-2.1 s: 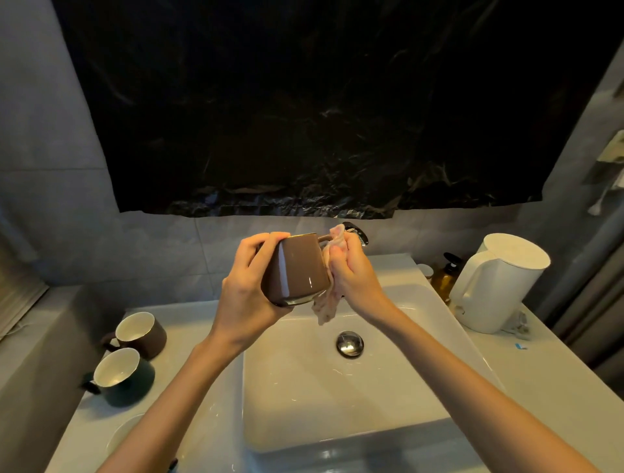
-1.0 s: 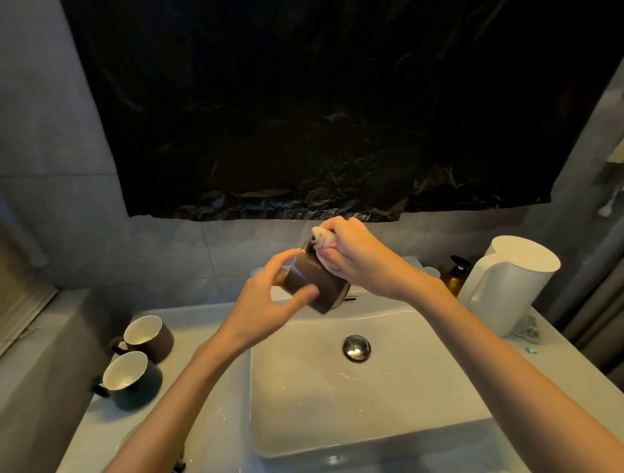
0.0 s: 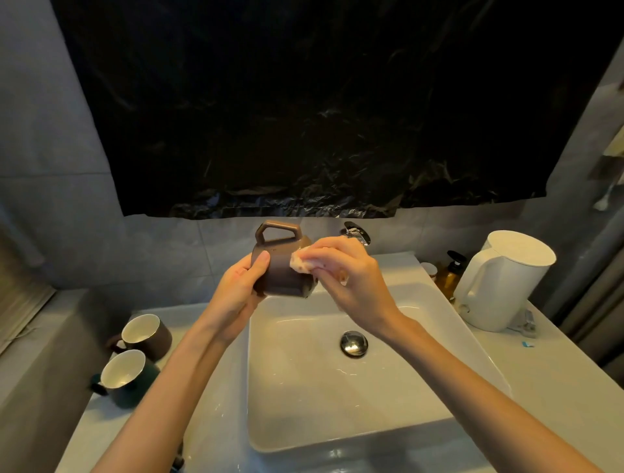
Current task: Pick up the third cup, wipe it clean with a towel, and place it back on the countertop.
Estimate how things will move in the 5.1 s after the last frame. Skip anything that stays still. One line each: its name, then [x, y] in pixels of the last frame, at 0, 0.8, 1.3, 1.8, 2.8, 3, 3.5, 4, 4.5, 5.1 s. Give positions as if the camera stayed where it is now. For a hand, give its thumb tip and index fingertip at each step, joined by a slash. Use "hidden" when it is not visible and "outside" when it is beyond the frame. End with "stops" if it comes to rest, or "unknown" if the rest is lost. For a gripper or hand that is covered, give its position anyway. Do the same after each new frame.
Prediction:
brown mug: [283, 265] [272, 237] [282, 250] [284, 253] [318, 252] [310, 249] [292, 253] [299, 249] [303, 268] [308, 279]
small pink patterned towel: [302, 261] [307, 282] [323, 281] [364, 286] [349, 279] [345, 268] [319, 280] [297, 295] [314, 276] [314, 291]
left hand: [270, 254]/[287, 250] [260, 237]/[270, 227] [271, 246]/[284, 242] [269, 249]/[282, 240] [294, 251]/[290, 262] [284, 259]/[285, 270] [287, 276]/[286, 289] [288, 275]/[288, 285] [296, 280]/[287, 293] [293, 281]/[289, 296]
right hand: [313, 264]/[302, 251] [303, 260]/[298, 252] [319, 251]/[315, 245] [346, 246]/[332, 233] [322, 284]/[334, 230] [327, 285]/[333, 237] [323, 282]/[314, 262] [301, 255]/[298, 270] [321, 274]/[324, 277] [316, 289]/[310, 296]

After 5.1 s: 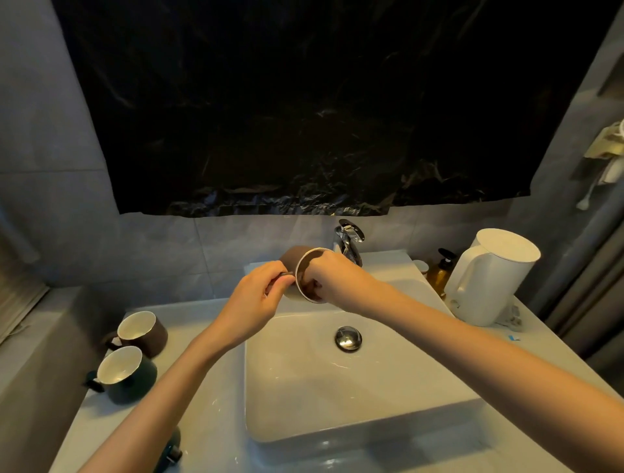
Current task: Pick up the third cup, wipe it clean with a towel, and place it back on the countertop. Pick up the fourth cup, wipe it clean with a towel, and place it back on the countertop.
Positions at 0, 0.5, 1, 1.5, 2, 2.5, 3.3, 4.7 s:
brown mug: [305, 272] [321, 257] [408, 273] [437, 297] [303, 312] [172, 327] [192, 322] [192, 322]
small pink patterned towel: [311, 284] [339, 280] [494, 303] [520, 398] stops
left hand: [291, 275]/[287, 289] [312, 264]/[309, 277] [387, 268]/[392, 281] [416, 289]/[423, 302] [273, 309]/[280, 329] [117, 335]/[124, 324] [137, 368]/[131, 339] [119, 435]/[130, 422]
right hand: [312, 283]/[307, 290] [333, 273]/[317, 259] [510, 299]/[504, 274] [481, 322]/[479, 300] [305, 346]/[297, 266] [152, 347]/[176, 294] [174, 333]/[203, 305] [149, 436]/[164, 438]

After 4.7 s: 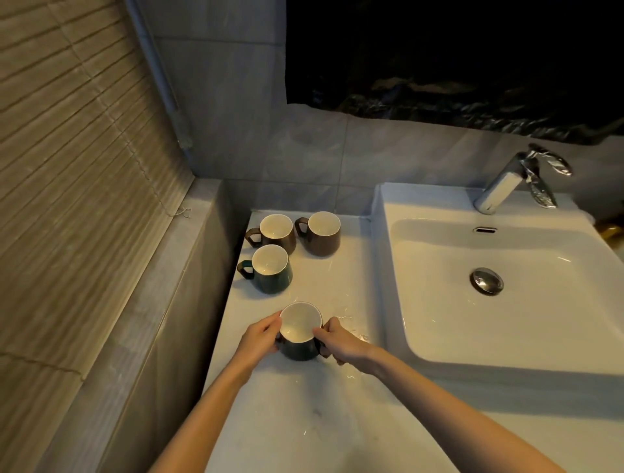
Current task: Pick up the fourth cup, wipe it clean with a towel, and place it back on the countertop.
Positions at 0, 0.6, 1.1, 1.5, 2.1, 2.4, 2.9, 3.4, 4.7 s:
dark green mug: [300, 332] [450, 229] [562, 205] [575, 210] [562, 225] [554, 235] [561, 259] [583, 248] outside
left hand: [284, 320]/[287, 311] [404, 216]/[407, 218] [586, 224]/[546, 181] [598, 217]/[564, 186] [568, 257]/[520, 202] [589, 274]/[557, 202] [585, 299]/[610, 222] [623, 277]/[623, 282] outside
right hand: [311, 328]/[319, 332] [476, 243]/[483, 242] [604, 247]/[614, 240] [607, 258]/[620, 252] [619, 228]/[611, 229] outside/[600, 249] [594, 239]/[573, 243] [613, 249]/[597, 259] outside

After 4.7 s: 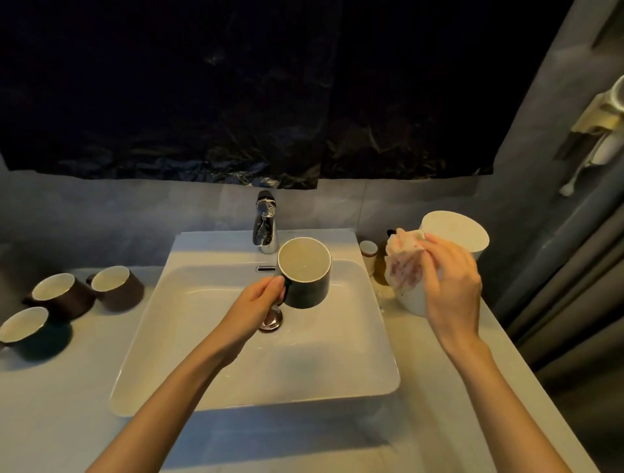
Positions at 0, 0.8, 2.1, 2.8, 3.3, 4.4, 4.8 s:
dark green mug: [304, 272] [160, 243] [158, 240] [169, 239] [171, 231] [173, 226] [169, 207]
small pink patterned towel: [404, 261] [142, 287] [151, 271] [179, 289] [181, 286] [222, 219] [179, 266]
left hand: [280, 275]/[282, 300] [133, 239]/[137, 271] [134, 237]/[127, 268] [149, 242]/[153, 271] [145, 236]/[147, 265] [145, 236]/[146, 263] [142, 221]/[142, 249]
right hand: [424, 253]/[421, 239] [158, 252]/[160, 244] [178, 224]/[188, 217] [205, 231]/[209, 214] [214, 212]/[209, 193] [234, 198]/[256, 172] [187, 240]/[177, 227]

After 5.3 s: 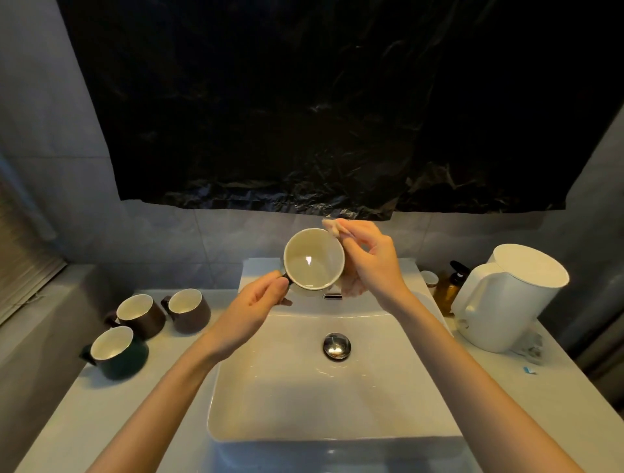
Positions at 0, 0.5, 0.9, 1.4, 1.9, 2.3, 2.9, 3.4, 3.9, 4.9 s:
dark green mug: [314, 259] [309, 273] [307, 278] [296, 282] [293, 269] [301, 268] [297, 271] [300, 273] [295, 265] [300, 277]
small pink patterned towel: [348, 268] [348, 279] [321, 259] [296, 262] [342, 298] [327, 286] [310, 278] [308, 274] [311, 296] [337, 281]
left hand: [286, 279]/[298, 294] [297, 309]/[294, 308] [301, 310]/[297, 306] [295, 318]/[292, 309] [285, 282]/[280, 293] [292, 282]/[289, 292] [284, 281]/[276, 295] [285, 275]/[285, 286] [279, 273]/[284, 287] [273, 261]/[281, 283]
right hand: [340, 230]/[329, 220] [324, 232]/[312, 224] [314, 247]/[300, 240] [302, 280]/[289, 261] [347, 276]/[333, 262] [328, 301]/[311, 280] [314, 288]/[306, 286] [323, 280]/[313, 273] [297, 260]/[295, 261] [332, 261]/[327, 265]

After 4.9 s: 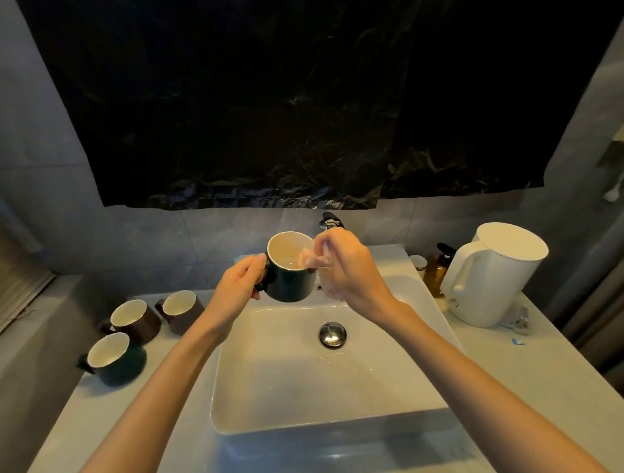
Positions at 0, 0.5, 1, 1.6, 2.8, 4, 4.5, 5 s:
dark green mug: [290, 267] [299, 271] [292, 271] [281, 266] [299, 249] [401, 284] [367, 284] [240, 315]
small pink patterned towel: [326, 268] [333, 320] [354, 300] [331, 273] [337, 273] [514, 382] [514, 382] hidden
left hand: [261, 254]/[271, 275] [274, 260]/[282, 283] [292, 324]/[272, 225] [271, 292]/[281, 234] [326, 273]/[294, 221] [405, 309]/[401, 253] [365, 320]/[375, 254] [206, 321]/[205, 299]
right hand: [319, 249]/[314, 254] [300, 279]/[303, 265] [313, 264]/[310, 263] [315, 230]/[312, 234] [331, 245]/[332, 228] [469, 286]/[454, 286] [392, 273]/[401, 289] [270, 302]/[277, 319]

